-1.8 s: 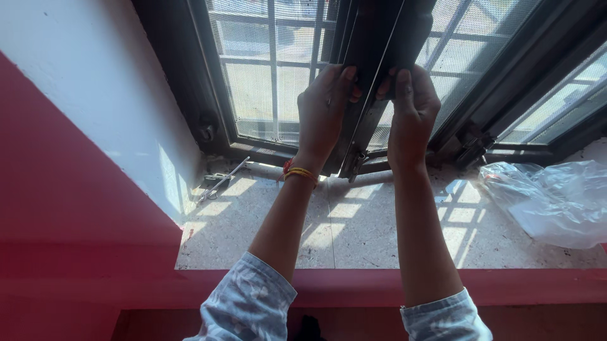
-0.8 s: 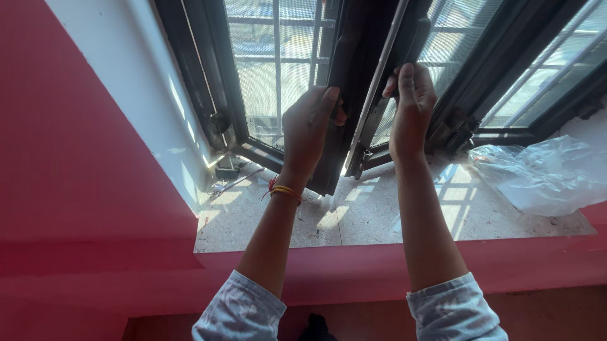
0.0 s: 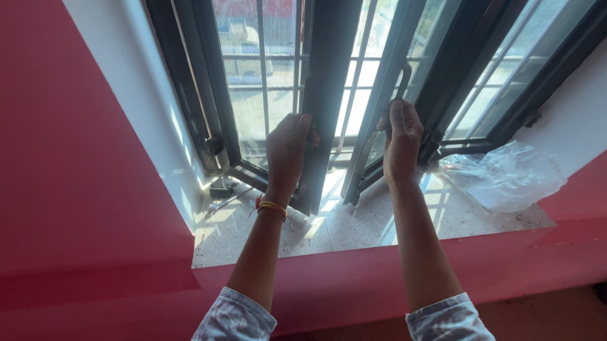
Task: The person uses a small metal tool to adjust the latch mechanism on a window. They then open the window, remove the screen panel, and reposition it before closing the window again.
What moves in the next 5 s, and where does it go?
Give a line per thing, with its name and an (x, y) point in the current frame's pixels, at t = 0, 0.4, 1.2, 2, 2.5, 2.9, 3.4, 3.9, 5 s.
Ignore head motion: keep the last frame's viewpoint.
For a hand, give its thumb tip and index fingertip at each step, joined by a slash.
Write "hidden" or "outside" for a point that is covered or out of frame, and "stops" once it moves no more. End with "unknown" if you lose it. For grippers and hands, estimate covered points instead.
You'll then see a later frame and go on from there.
dark-framed mesh window panel: (261, 95) (265, 85) (257, 88) (222, 152) (209, 159) (195, 173) (160, 191) (128, 194) (98, 187)
dark-framed mesh window panel: (408, 85) (426, 80) (500, 124) (486, 199) (458, 215) stops
left hand: (307, 117)/(315, 126) (300, 125)/(307, 138) (270, 148)/(283, 162) (209, 173)/(235, 191) (178, 185)/(204, 205) (160, 204)/(186, 224) (126, 246)/(149, 232) (101, 286)/(78, 266) (82, 300)/(69, 296)
right hand: (397, 103)/(388, 105) (405, 108)/(395, 109) (436, 139)/(422, 144) (458, 158)/(444, 162) (465, 173)/(468, 168) (262, 222)/(262, 207) (187, 269)/(189, 232) (169, 266)/(158, 235) (128, 262)/(127, 247)

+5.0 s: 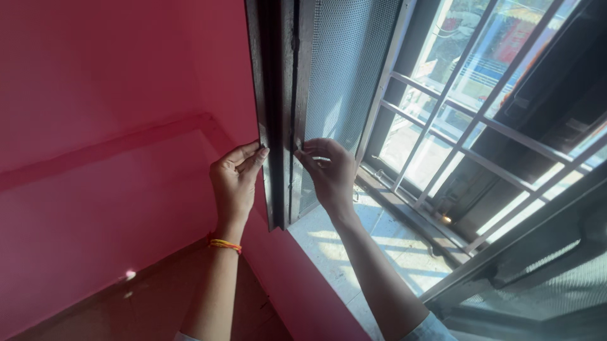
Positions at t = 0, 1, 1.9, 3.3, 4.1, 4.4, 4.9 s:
dark-framed mesh window panel: (322, 95) (318, 84) (330, 81) (332, 89) (333, 91) (338, 94) (307, 110)
left hand: (265, 151)/(263, 144) (237, 128)/(235, 121) (244, 119)/(241, 112) (247, 123)/(244, 116) (250, 123)/(248, 116) (260, 132)/(247, 111) (403, 110)/(382, 62)
right hand: (298, 154)/(305, 145) (273, 138)/(279, 132) (279, 131)/(285, 125) (279, 137)/(285, 131) (285, 133)/(290, 127) (289, 136)/(296, 125) (378, 126)/(388, 110)

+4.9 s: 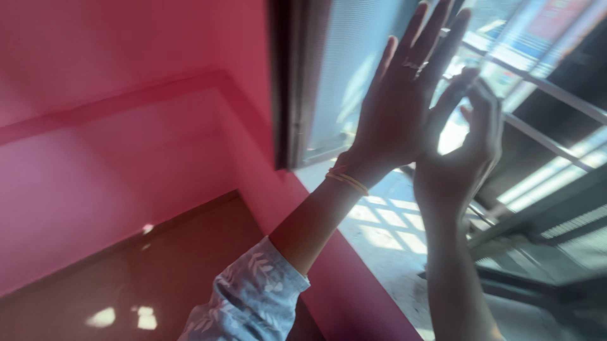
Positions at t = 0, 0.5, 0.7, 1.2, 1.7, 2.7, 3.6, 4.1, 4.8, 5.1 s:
dark-framed mesh window panel: (560, 223) (560, 223) (560, 223) (560, 223) outside outside outside outside outside outside
left hand: (474, 80)/(461, 19) (532, 100)/(530, 47) (567, 113)/(571, 62) outside outside outside outside outside outside outside
right hand: (441, 97)/(458, 78) (502, 151)/(528, 132) (542, 172)/(568, 160) outside outside outside outside outside outside outside

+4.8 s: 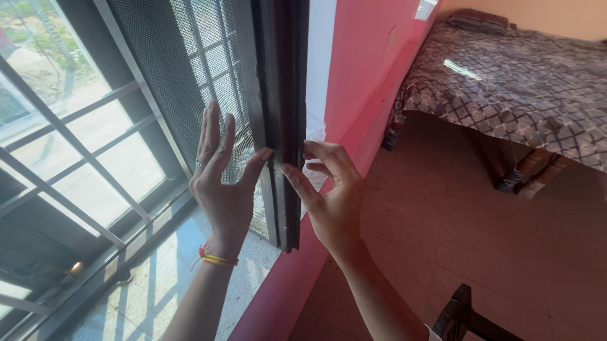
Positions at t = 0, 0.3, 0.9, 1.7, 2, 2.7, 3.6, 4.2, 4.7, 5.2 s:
dark-framed mesh window panel: (228, 104) (214, 96) (206, 93) (210, 90) (215, 86) (229, 77) (231, 95) (231, 59) (145, 37) (145, 37)
left hand: (269, 153)/(236, 115) (271, 155)/(236, 118) (275, 159)/(242, 116) (272, 152)/(246, 106) (272, 151)/(249, 106) (270, 149)/(253, 101) (98, 80)/outside (69, 39)/outside (93, 13)/outside outside
right hand: (285, 165)/(298, 144) (284, 164)/(298, 140) (291, 152)/(298, 133) (296, 137)/(302, 119) (297, 136)/(303, 118) (304, 133)/(314, 114) (274, 95)/(302, 64) (301, 19)/outside (290, 52)/(312, 25) (291, 31)/(328, 1)

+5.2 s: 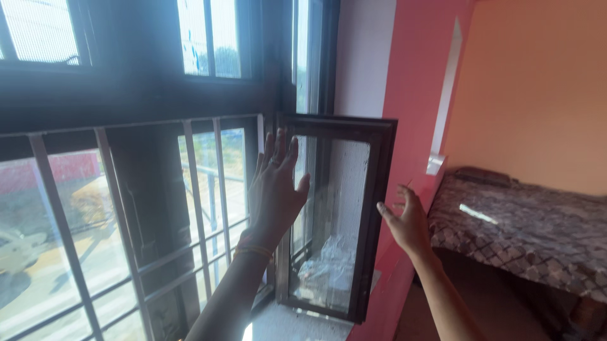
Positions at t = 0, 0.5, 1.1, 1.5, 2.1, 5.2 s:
dark-framed mesh window panel: (330, 218) (340, 222) (356, 220) (343, 229) (334, 226) (331, 324)
left hand: (307, 175)/(295, 136) (302, 141)/(287, 101) (306, 137)/(290, 96) (309, 150)/(293, 109) (306, 162)/(291, 120) outside
right hand: (380, 203)/(402, 185) (372, 180)/(401, 167) (384, 186)/(402, 179) (359, 201)/(365, 199) (342, 197)/(356, 191) outside/(330, 328)

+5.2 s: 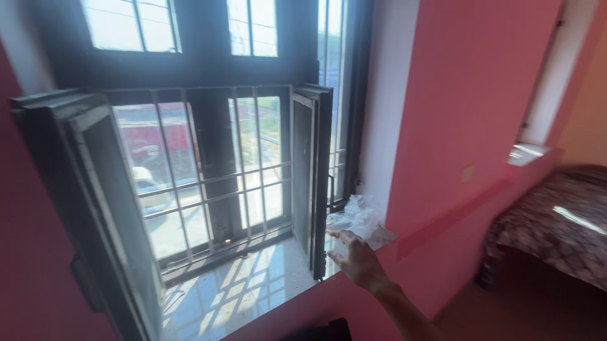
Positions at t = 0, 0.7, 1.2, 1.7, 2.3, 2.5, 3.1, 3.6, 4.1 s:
left hand: outside/(299, 311) (251, 236)/(214, 202) (241, 224)/(210, 186) (229, 207)/(201, 172) (231, 183)/(203, 148) (247, 161)/(219, 133) (250, 114)/(232, 94) (218, 62)/(212, 39) (200, 10)/outside
right hand: (329, 253)/(333, 233) (305, 223)/(312, 187) (298, 221)/(307, 183) (295, 204)/(304, 169) (269, 172)/(274, 141) (269, 169)/(273, 139) (260, 149)/(263, 130) (256, 90)/(259, 74) (252, 23)/(250, 15)

